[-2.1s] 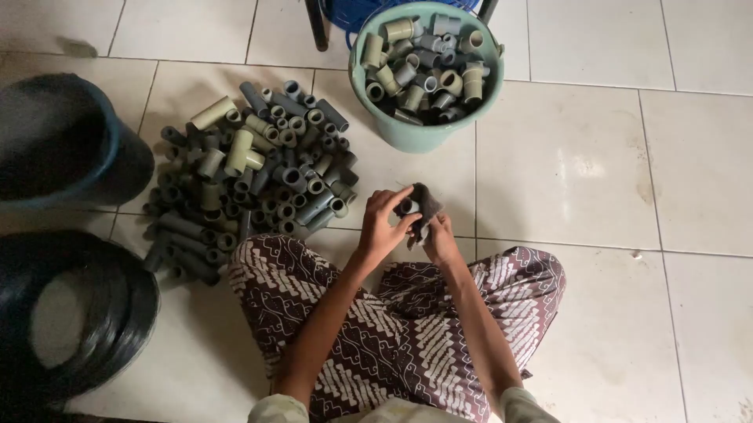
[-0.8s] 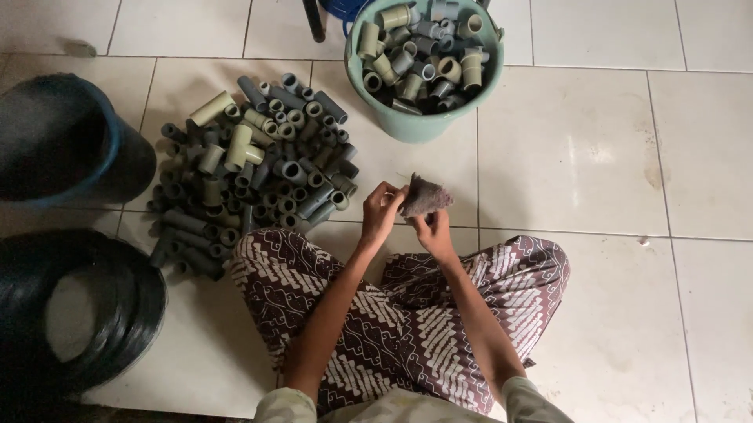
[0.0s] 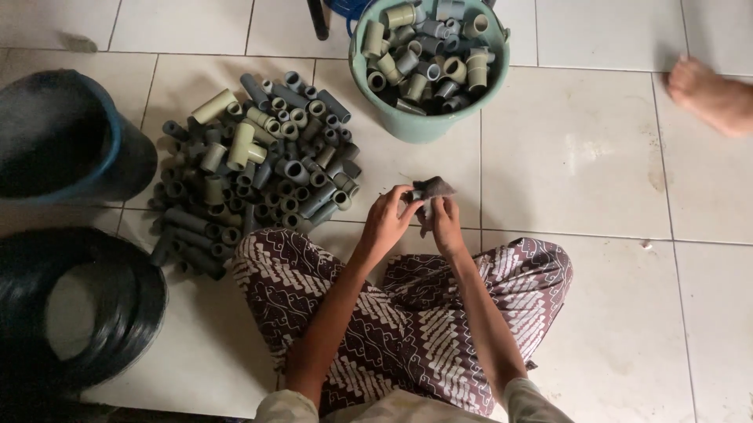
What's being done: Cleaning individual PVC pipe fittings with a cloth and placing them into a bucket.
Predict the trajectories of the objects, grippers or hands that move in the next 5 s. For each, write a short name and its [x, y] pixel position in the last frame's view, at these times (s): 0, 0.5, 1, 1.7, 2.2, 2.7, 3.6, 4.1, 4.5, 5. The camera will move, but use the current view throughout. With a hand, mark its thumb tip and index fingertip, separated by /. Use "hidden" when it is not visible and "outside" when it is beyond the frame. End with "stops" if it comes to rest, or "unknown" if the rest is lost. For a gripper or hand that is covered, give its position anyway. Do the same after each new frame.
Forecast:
small gray PVC fitting: [413, 195] [418, 195] [421, 198] [406, 186] [402, 185] [402, 205] [407, 220] [419, 228] [439, 255] [401, 196]
left hand: [419, 205]/[410, 192] [418, 201]/[414, 192] [422, 207]/[418, 190] [401, 195]/[395, 180] [396, 193]/[391, 179] [398, 184]/[402, 188] [424, 212]/[417, 193] [432, 215]/[432, 212] [451, 241]/[452, 240] [406, 198]/[399, 176]
right hand: [436, 191]/[422, 199] [445, 192]/[443, 183] [433, 191]/[425, 189] [449, 179]/[447, 195] [455, 193]/[436, 192] [426, 184]/[426, 193] [439, 206]/[436, 189] [429, 201]/[430, 188] [438, 210]/[438, 193] [428, 194]/[419, 190]

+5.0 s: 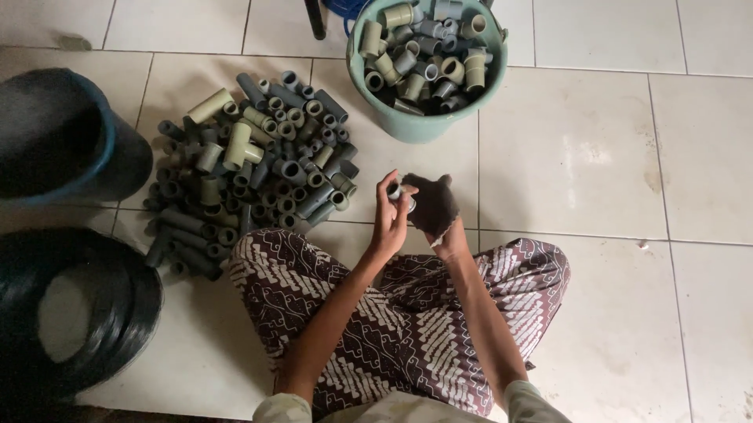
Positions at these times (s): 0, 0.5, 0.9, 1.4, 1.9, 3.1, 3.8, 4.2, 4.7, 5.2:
dark brown cloth: [432, 204] [425, 208] [431, 209] [432, 198] [438, 202] [419, 214] [419, 203] [418, 206] [426, 214] [427, 197]
left hand: [405, 198]/[398, 176] [413, 197]/[407, 180] [422, 207]/[423, 189] [409, 199]/[408, 187] [412, 207]/[416, 202] [414, 207]/[407, 202] [403, 196]/[395, 197] [414, 206]/[404, 202] [410, 202]/[405, 198] [395, 195]/[396, 187]
right hand: [427, 194]/[417, 189] [417, 218]/[419, 224] [425, 214]/[421, 212] [417, 205]/[422, 195] [432, 202]/[429, 222] [409, 211]/[401, 212] [413, 216]/[412, 212] [405, 216]/[408, 213] [423, 205]/[421, 225] [450, 188]/[428, 182]

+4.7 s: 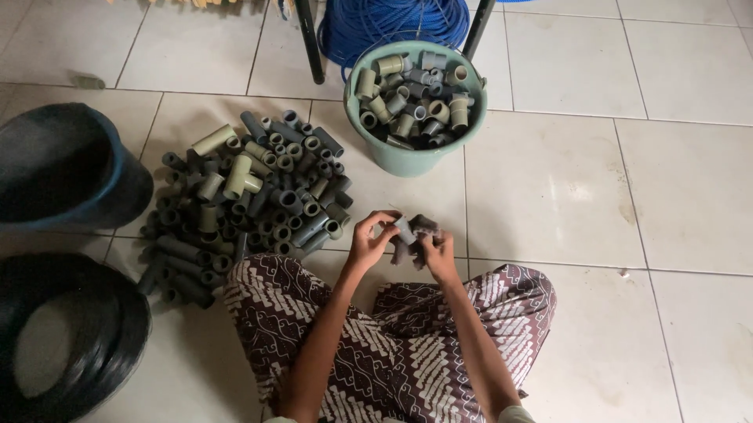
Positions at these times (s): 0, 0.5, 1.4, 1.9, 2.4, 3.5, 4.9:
small gray PVC fitting: [404, 230] [381, 222] [420, 264] [399, 238] [407, 228] [411, 226] [406, 250]
dark brown cloth: [419, 237] [419, 223] [423, 224] [431, 227] [422, 227] [423, 235] [426, 210]
left hand: [404, 226]/[398, 223] [389, 219]/[391, 211] [439, 263]/[441, 259] [418, 237]/[409, 216] [418, 238]/[401, 215] [412, 232]/[411, 225] [408, 245]/[411, 243]
right hand: [416, 230]/[414, 248] [440, 214]/[420, 209] [450, 222]/[426, 223] [447, 216]/[426, 205] [434, 221]/[420, 214] [415, 232]/[418, 240] [431, 228]/[434, 199]

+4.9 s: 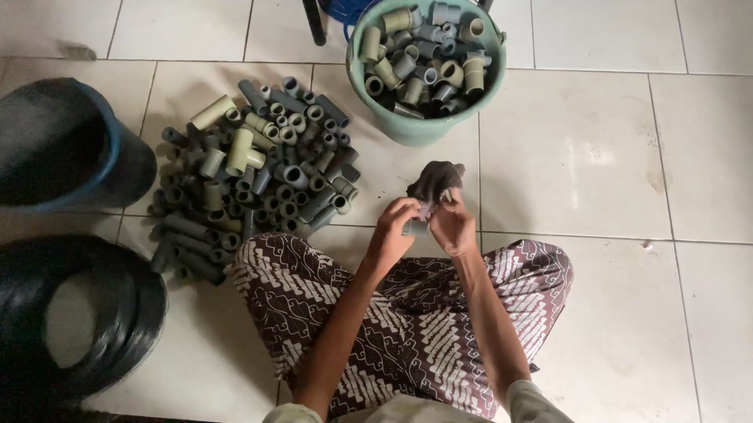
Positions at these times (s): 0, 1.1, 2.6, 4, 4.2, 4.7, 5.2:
small gray PVC fitting: [413, 227] [446, 263] [433, 243] [415, 206] [396, 202] [402, 206] [407, 217]
dark brown cloth: [434, 184] [448, 195] [431, 193] [422, 205] [410, 210] [411, 199] [410, 217]
left hand: [416, 222]/[418, 220] [454, 253]/[450, 255] [434, 233]/[437, 235] [423, 210]/[412, 200] [405, 203]/[400, 203] [410, 208]/[406, 205] [410, 211]/[400, 209]
right hand: [440, 204]/[442, 173] [441, 227]/[446, 227] [478, 196]/[443, 197] [444, 200]/[407, 193] [427, 205]/[393, 231] [415, 204]/[399, 222] [412, 203]/[407, 219]

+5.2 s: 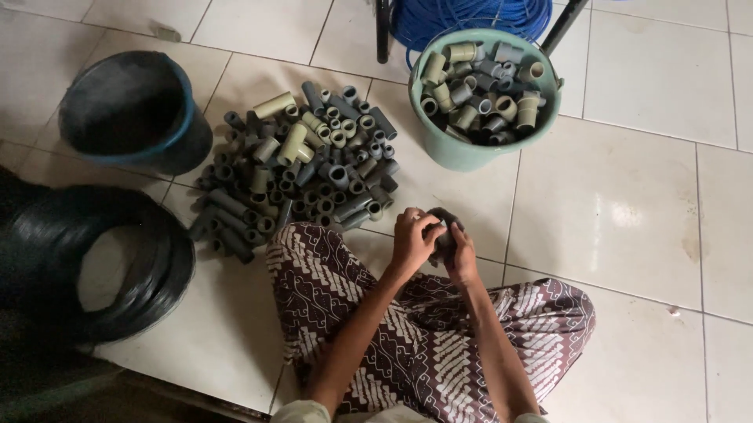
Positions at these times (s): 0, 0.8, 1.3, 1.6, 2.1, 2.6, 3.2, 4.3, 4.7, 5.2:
small gray PVC fitting: [441, 231] [439, 227] [430, 216] [435, 216] [437, 222] [439, 219] [445, 214] [429, 204] [441, 210] [453, 224]
dark brown cloth: [445, 231] [444, 241] [444, 224] [447, 225] [454, 225] [447, 219] [453, 220] [439, 226] [450, 218] [460, 220]
left hand: [445, 226]/[436, 222] [442, 221]/[429, 224] [436, 211]/[426, 220] [436, 215]/[431, 221] [436, 212]/[430, 216] [438, 220]/[433, 222] [442, 216]/[434, 218] [437, 212]/[430, 204] [445, 217]/[439, 207] [452, 232]/[447, 221]
right hand: [449, 218]/[441, 233] [449, 219]/[437, 233] [451, 223]/[439, 229] [453, 215]/[439, 222] [453, 215]/[454, 226] [457, 204]/[451, 223] [468, 210]/[452, 207] [447, 218]/[431, 229] [464, 210]/[444, 207] [475, 215]/[448, 212]

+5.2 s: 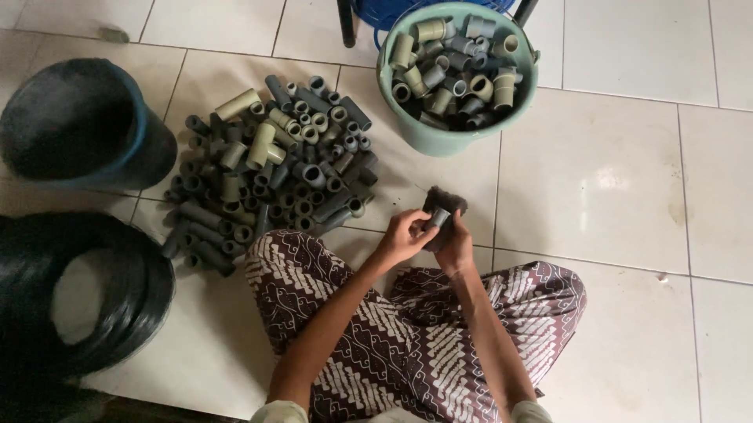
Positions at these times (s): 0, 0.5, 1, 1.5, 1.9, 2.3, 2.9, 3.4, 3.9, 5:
small gray PVC fitting: [437, 220] [411, 201] [431, 220] [404, 197] [255, 203] [212, 271] [231, 263] hidden hidden hidden
dark brown cloth: [444, 215] [427, 225] [438, 216] [426, 220] [413, 225] [412, 224] [402, 228] [410, 219] [426, 208] [440, 202]
left hand: [436, 229]/[429, 217] [414, 208]/[407, 202] [434, 226]/[428, 213] [405, 207]/[400, 192] [259, 212]/[236, 202] [216, 269]/[205, 259] [239, 266]/[230, 257] [222, 253]/[214, 247] [411, 218]/[398, 205] [459, 237]/[460, 232]
right hand: [458, 208]/[430, 207] [438, 212]/[424, 227] [452, 208]/[435, 205] [447, 207]/[431, 211] [437, 210]/[417, 213] [435, 210]/[414, 206] [420, 208]/[400, 203] [437, 204]/[417, 193] [451, 200]/[430, 192] [441, 223]/[441, 199]

